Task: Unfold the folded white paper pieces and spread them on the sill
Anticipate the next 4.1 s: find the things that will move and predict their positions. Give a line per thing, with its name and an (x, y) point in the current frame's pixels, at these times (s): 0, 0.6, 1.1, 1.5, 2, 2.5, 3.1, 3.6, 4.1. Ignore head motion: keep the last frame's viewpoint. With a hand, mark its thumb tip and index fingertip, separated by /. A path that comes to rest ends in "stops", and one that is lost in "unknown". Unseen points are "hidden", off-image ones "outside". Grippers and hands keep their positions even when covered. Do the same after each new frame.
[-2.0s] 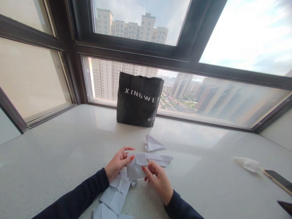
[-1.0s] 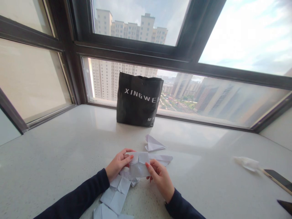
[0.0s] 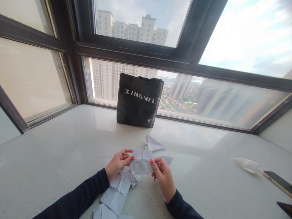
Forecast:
square folded white paper: (116, 193) (116, 193) (116, 193) (116, 193) (116, 193) (116, 193) (129, 162) hidden hidden
left hand: (135, 158)/(134, 153) (131, 154)/(129, 150) (135, 162)/(134, 155) (136, 161)/(137, 156) (137, 161)/(135, 161) (132, 178)/(130, 164) (135, 154)/(133, 157) (136, 156)/(136, 155) (139, 164)/(138, 160)
right hand: (152, 161)/(153, 167) (157, 161)/(157, 167) (150, 165)/(151, 164) (149, 163)/(151, 163) (149, 163)/(151, 156) (151, 163)/(152, 167) (149, 167)/(147, 171) (148, 164)/(146, 168) (146, 167)/(146, 168)

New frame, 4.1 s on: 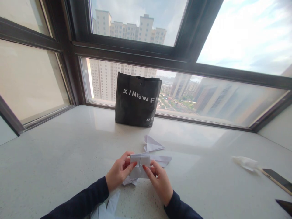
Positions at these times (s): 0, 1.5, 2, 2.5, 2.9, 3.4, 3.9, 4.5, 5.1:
square folded white paper: (140, 165) (163, 184) stops
butterfly-shaped folded white paper: (130, 181) (131, 175) (128, 169) (128, 162) (131, 158) (134, 158) (139, 161) (138, 159) hidden
butterfly-shaped folded white paper: (113, 207) (113, 207) (110, 215) (122, 198) (135, 192) (140, 168) (141, 165) (138, 161) hidden
butterfly-shaped folded white paper: (99, 213) (99, 213) (99, 213) (99, 213) (99, 213) (99, 213) (99, 213) (120, 213) (140, 178)
left hand: (137, 164)/(136, 160) (135, 175)/(132, 170) (136, 177)/(133, 165) (130, 156)/(130, 149) (131, 156)/(128, 151) (136, 162)/(136, 152) (136, 164)/(136, 157) (136, 161)/(135, 157) (138, 169)/(142, 165)
right hand: (145, 167)/(145, 169) (167, 179)/(172, 174) outside/(120, 214) (133, 195)/(131, 195) (144, 185)/(140, 175) (145, 179)/(141, 168) (145, 179)/(141, 163) outside/(123, 205) (147, 178)/(143, 176)

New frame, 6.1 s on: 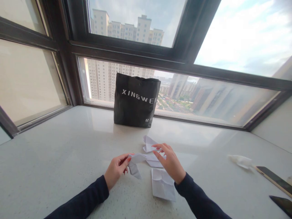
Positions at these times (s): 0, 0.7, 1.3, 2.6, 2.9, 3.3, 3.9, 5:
square folded white paper: (163, 184) (163, 184) (163, 184) (163, 184) (163, 184) (163, 184) (157, 176) (152, 159)
butterfly-shaped folded white paper: (136, 164) (136, 165) (136, 166) (135, 163) (136, 163) (136, 163) (135, 163) (147, 171)
long boat-shaped folded white paper: (154, 161) (154, 161) (154, 161) (154, 161) (153, 155) (152, 150) stops
left hand: (133, 159)/(135, 157) (134, 160)/(137, 160) (135, 161)/(138, 162) (134, 159)/(135, 160) (133, 159)/(135, 160) (133, 159)/(135, 161) (134, 159)/(134, 161) (140, 177)/(138, 170)
right hand: (154, 153)/(151, 149) (155, 145)/(156, 143) (152, 147)/(148, 143) (163, 169)/(157, 157) (161, 160)/(154, 154) (160, 161)/(155, 151) (159, 191)/(153, 169) (154, 171)/(156, 166)

